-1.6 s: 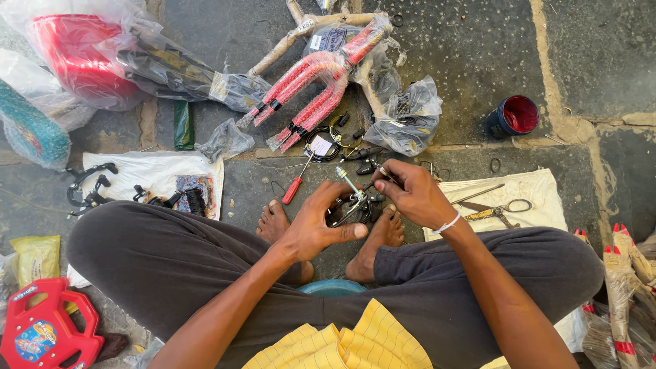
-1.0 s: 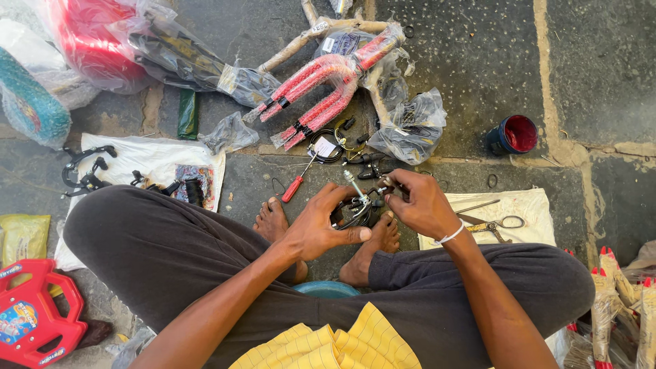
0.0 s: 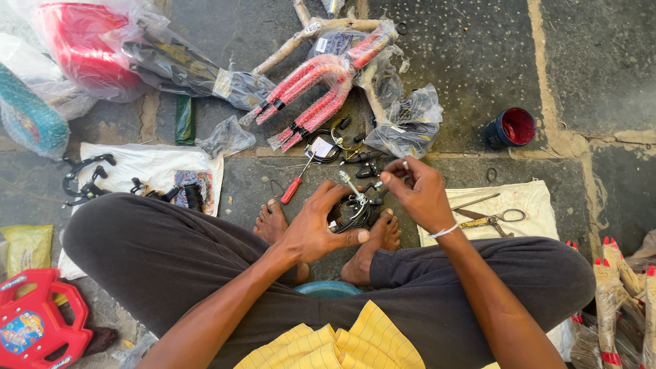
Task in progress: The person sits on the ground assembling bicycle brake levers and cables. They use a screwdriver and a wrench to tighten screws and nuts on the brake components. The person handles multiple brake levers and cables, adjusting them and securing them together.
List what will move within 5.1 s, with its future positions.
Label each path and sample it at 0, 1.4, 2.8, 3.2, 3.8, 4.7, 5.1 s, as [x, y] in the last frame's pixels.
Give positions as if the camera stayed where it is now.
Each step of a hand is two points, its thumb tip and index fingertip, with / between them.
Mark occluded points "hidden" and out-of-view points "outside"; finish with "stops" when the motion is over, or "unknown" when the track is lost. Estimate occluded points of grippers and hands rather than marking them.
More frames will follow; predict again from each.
black brake caliper with silver bolt: [358, 202] [360, 205] [292, 211] [305, 205] [275, 221] [269, 220] [270, 224]
small steel wrench: [406, 170] [397, 179] [385, 199] [332, 203] [332, 207] [329, 278] [325, 275]
red-handled screwdriver: [296, 182] [296, 182] [296, 182] [296, 182] [296, 182] [289, 255] [286, 255]
left hand: [367, 239]/[356, 193] [369, 242]/[360, 193] [286, 195]/[292, 201] [301, 195]/[303, 204] [254, 214]/[265, 222] [249, 199]/[263, 214] [252, 206]/[263, 228]
right hand: [380, 173]/[391, 185] [381, 184]/[387, 185] [383, 200]/[388, 201] [311, 193]/[313, 179] [333, 211]/[338, 206] [311, 282]/[317, 261] [305, 284]/[315, 262]

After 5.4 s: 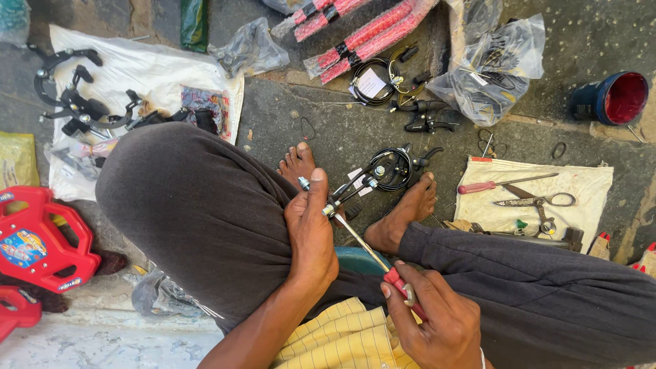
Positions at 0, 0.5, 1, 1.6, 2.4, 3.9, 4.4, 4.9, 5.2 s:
black brake caliper with silver bolt: [338, 197] [340, 192] [344, 190] [347, 168] [379, 200] [398, 220] [402, 228] [406, 233] [416, 225]
small steel wrench: [410, 295] [386, 307] [431, 304] [436, 207] [421, 208] [429, 219] [416, 227] [428, 227] [439, 219]
red-handled screwdriver: [387, 272] [374, 264] [369, 281] [411, 206] [362, 158] stops
left hand: [317, 174]/[327, 201] [320, 171]/[328, 198] [317, 170]/[326, 191] [332, 169]/[348, 181] [390, 213]/[387, 181] [410, 241]/[424, 207] [408, 245]/[412, 226] [416, 249]/[421, 218] [420, 244]/[413, 189]
right hand: [388, 288]/[402, 264] [376, 281]/[392, 259] [384, 298]/[387, 302] [425, 208]/[409, 214] [428, 215]/[415, 212] [439, 236]/[438, 222] [424, 240]/[422, 220] [443, 241]/[425, 220] [429, 230]/[439, 220]

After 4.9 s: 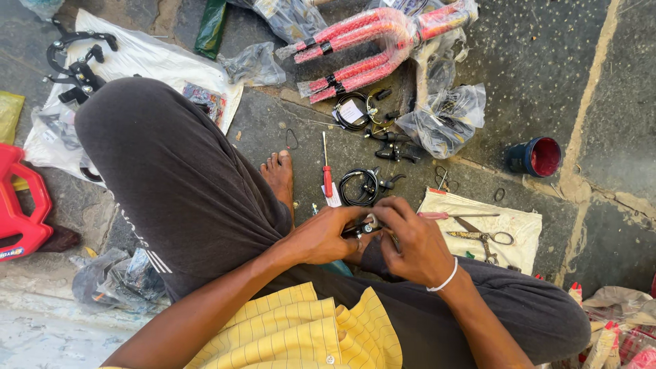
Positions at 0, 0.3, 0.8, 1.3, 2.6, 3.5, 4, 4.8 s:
black brake caliper with silver bolt: [356, 227] [365, 220] [350, 217] [341, 225] [345, 219] [342, 291] stops
small steel wrench: [375, 221] [386, 218] [367, 254] [336, 253] [378, 217] [369, 272] [383, 269] [369, 270]
left hand: [363, 240]/[371, 216] [366, 236]/[367, 190] [351, 203]/[357, 223] [339, 194]/[345, 221] [346, 200]/[356, 212] [346, 246]/[353, 262] [350, 244]/[366, 260] [348, 240]/[363, 258]
right hand: [386, 236]/[373, 213] [376, 228]/[385, 219] [376, 253]/[376, 234] [372, 247]/[372, 214] [381, 225]/[384, 214] [362, 269]/[371, 268] [365, 263]/[380, 263] [373, 272]/[378, 257]

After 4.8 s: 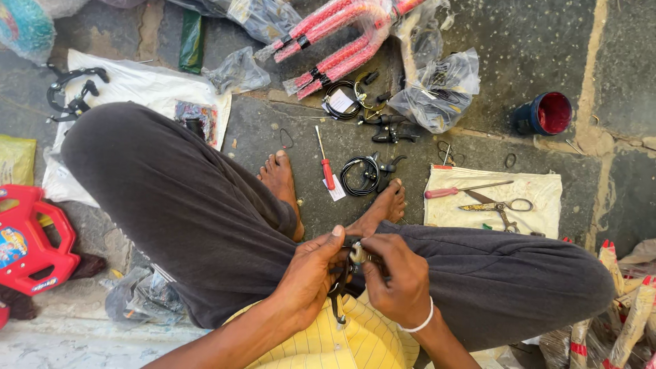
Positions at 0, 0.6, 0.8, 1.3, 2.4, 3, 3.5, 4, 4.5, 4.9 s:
black brake caliper with silver bolt: [342, 275] [345, 278] [345, 280] [347, 279] [355, 270] [351, 281] [326, 271] [317, 282] [334, 277] [343, 275]
small steel wrench: [364, 255] [372, 251] [366, 254] [384, 259] [390, 263] [381, 270] [407, 257] [359, 266] [354, 281] [354, 286]
left hand: [340, 229]/[357, 244] [347, 234]/[366, 252] [349, 234]/[367, 254] [349, 236]/[368, 251] [356, 239]/[366, 257] [358, 246]/[364, 259] [326, 224]/[343, 244] [273, 242]/[282, 225] [340, 237]/[349, 265] [342, 244]/[354, 272]
right hand: [368, 257]/[371, 241] [392, 249]/[360, 235] [389, 253]/[372, 238] [399, 261]/[399, 251] [391, 274]/[391, 279] [378, 276]/[388, 267] [396, 264]/[398, 260] [342, 270]/[347, 280] [368, 294]/[361, 302] [360, 299]/[356, 316]

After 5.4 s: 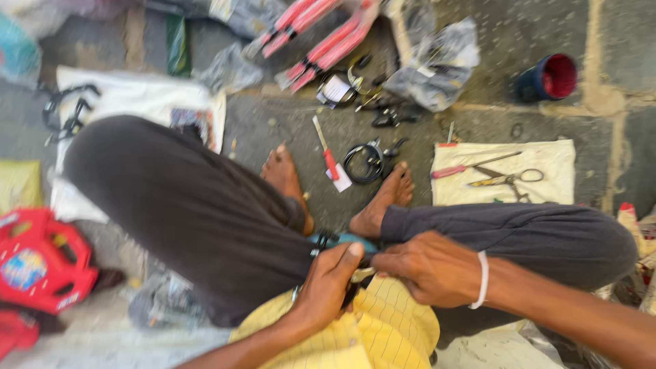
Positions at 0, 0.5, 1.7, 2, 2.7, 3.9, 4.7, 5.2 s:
black brake caliper with silver bolt: [346, 269] [341, 266] [349, 259] [347, 256] [344, 255] [348, 257] [349, 263] [330, 256]
small steel wrench: [365, 273] [349, 257] [361, 258] [366, 260] [388, 232] [375, 245] [369, 247] [407, 228]
left hand: [357, 242]/[370, 265] [333, 216]/[352, 243] [338, 213]/[361, 226] [336, 219]/[358, 235] [326, 224]/[354, 232] [339, 224]/[364, 237] [349, 232]/[364, 248] [347, 292]/[335, 272]
right hand: [392, 272]/[376, 258] [354, 266]/[361, 256] [363, 248]/[365, 232] [367, 252]/[369, 237] [406, 248]/[391, 225] [391, 244]/[393, 240] [384, 248]/[386, 235] [412, 239]/[423, 229]

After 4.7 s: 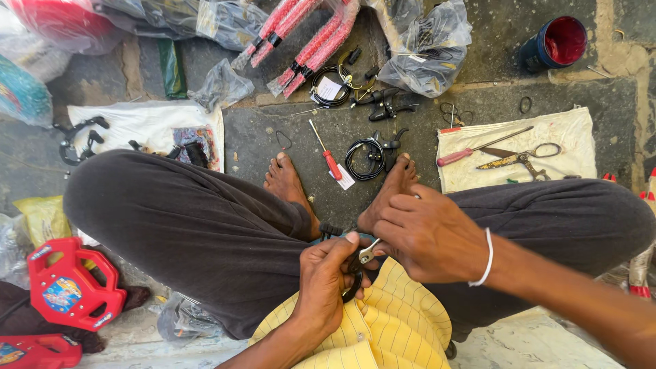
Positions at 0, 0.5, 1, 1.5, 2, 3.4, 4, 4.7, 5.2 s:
black brake caliper with silver bolt: [354, 266] [339, 257] [18, 218] [150, 268] hidden hidden hidden hidden [87, 325]
small steel wrench: [371, 250] [409, 228] hidden hidden hidden [579, 49] [616, 38] [549, 78] [420, 156]
black brake caliper: [82, 140] [82, 140] [82, 140] [82, 140] [100, 158] hidden hidden hidden [144, 308]
brake caliper with gold-coloured arms: [356, 72] [356, 72] [356, 72] [356, 72] [356, 72] [356, 72] [356, 72] [426, 21] [402, 185]
left hand: [352, 235]/[368, 250] [353, 296]/[340, 276] outside [96, 267]/[88, 267] [62, 164]/[75, 175] [215, 115]/[200, 87] [355, 93]/[345, 91] [403, 68]/[393, 54] [377, 140]/[373, 148]
right hand: [387, 250]/[388, 237] [415, 240]/[426, 229] [359, 209]/[364, 206] [302, 222]/[309, 221] [323, 180]/[330, 181] [544, 68]/[537, 70] [595, 55]/[575, 63] [527, 84]/[528, 90] [410, 170]/[421, 169]

